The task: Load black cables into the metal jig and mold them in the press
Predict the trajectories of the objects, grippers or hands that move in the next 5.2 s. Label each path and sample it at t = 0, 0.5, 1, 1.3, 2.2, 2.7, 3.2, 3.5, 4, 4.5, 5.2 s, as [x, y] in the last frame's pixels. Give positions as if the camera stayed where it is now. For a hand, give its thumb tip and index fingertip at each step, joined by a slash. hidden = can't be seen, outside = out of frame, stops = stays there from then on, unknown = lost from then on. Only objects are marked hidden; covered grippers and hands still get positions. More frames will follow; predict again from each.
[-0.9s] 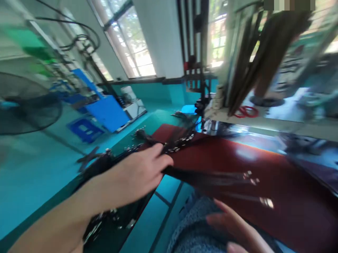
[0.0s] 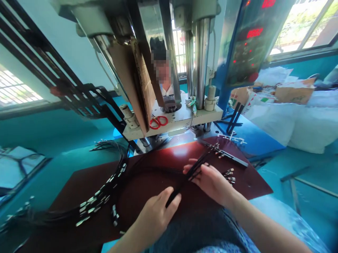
long metal jig bar: [226, 153] [226, 153] [226, 153] [226, 153] [213, 164] [207, 165] [208, 165] [207, 166] [208, 164] [206, 166] [204, 167]
bunch of black cables: [181, 185] [195, 190] [200, 186] [198, 186] [200, 182] [201, 182] [200, 181] [199, 179] [195, 174] [197, 176] [194, 175]
left hand: [166, 205]/[180, 196] [205, 185]/[206, 187] [216, 184]/[214, 189] [215, 179]/[211, 185] [214, 182]/[213, 184] [214, 185]/[213, 188] [212, 177]/[210, 184] [212, 179]/[209, 185] [203, 167]/[204, 174] [208, 173]/[209, 176] [193, 166]/[194, 171]
right hand: [201, 166]/[192, 163] [205, 170]/[195, 162] [201, 167]/[189, 159] [200, 165]/[192, 157] [222, 173]/[214, 175] [214, 176]/[207, 172] [217, 174]/[212, 165] [215, 175]/[210, 166] [217, 174]/[212, 166] [216, 174]/[210, 166] [215, 175]/[209, 168]

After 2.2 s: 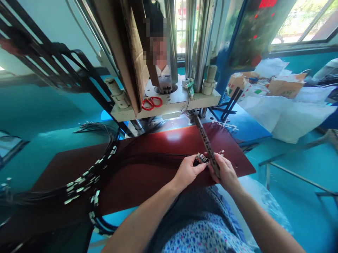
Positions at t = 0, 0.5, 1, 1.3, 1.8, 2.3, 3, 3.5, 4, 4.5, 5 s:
long metal jig bar: [208, 146] [202, 147] [203, 148] [201, 148] [203, 147] [201, 149] [199, 149] stops
bunch of black cables: [194, 163] [193, 163] [193, 163] [192, 161] [189, 157] [191, 159] stops
left hand: [207, 163]/[206, 165] [206, 165]/[206, 168] [205, 159]/[203, 165] [205, 161]/[202, 166] [198, 149]/[198, 156] [202, 155]/[202, 158] [188, 148]/[188, 153] [198, 153]/[195, 156] [196, 153]/[195, 158] [197, 152]/[196, 160] [186, 146]/[183, 150]
right hand: [215, 155]/[207, 157] [207, 158]/[200, 154] [210, 156]/[206, 149] [208, 157]/[203, 149] [210, 156]/[205, 149] [209, 156]/[203, 150] [208, 157]/[202, 151] [206, 158]/[200, 152] [207, 159]/[201, 152] [203, 160]/[198, 152] [207, 158]/[203, 152]

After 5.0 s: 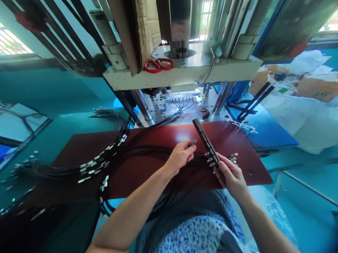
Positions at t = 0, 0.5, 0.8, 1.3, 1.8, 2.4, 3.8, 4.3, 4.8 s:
bunch of black cables: [165, 120] [165, 120] [165, 120] [165, 120] [165, 120] [165, 120] [165, 117] [162, 113] [162, 109]
bunch of black cables: [196, 158] [197, 160] [197, 160] [195, 159] [195, 161] [194, 160] [182, 154] stops
left hand: [196, 145]/[193, 149] [202, 150]/[199, 155] [201, 149]/[198, 155] [192, 138]/[190, 142] [199, 145]/[195, 150] [191, 137]/[188, 145] [174, 122]/[172, 122] [171, 121]/[172, 123] [185, 119]/[183, 126]

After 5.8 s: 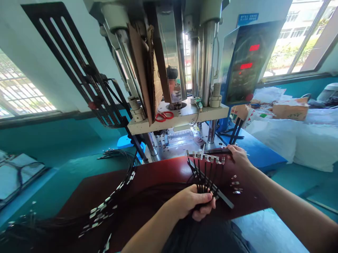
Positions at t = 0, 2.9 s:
long metal jig bar: [212, 187] [211, 175]
long metal jig bar: [218, 152] [214, 162]
left hand: [213, 196]/[213, 207] [167, 232]/[161, 207]
right hand: [226, 144]/[226, 147] [225, 199]/[218, 190]

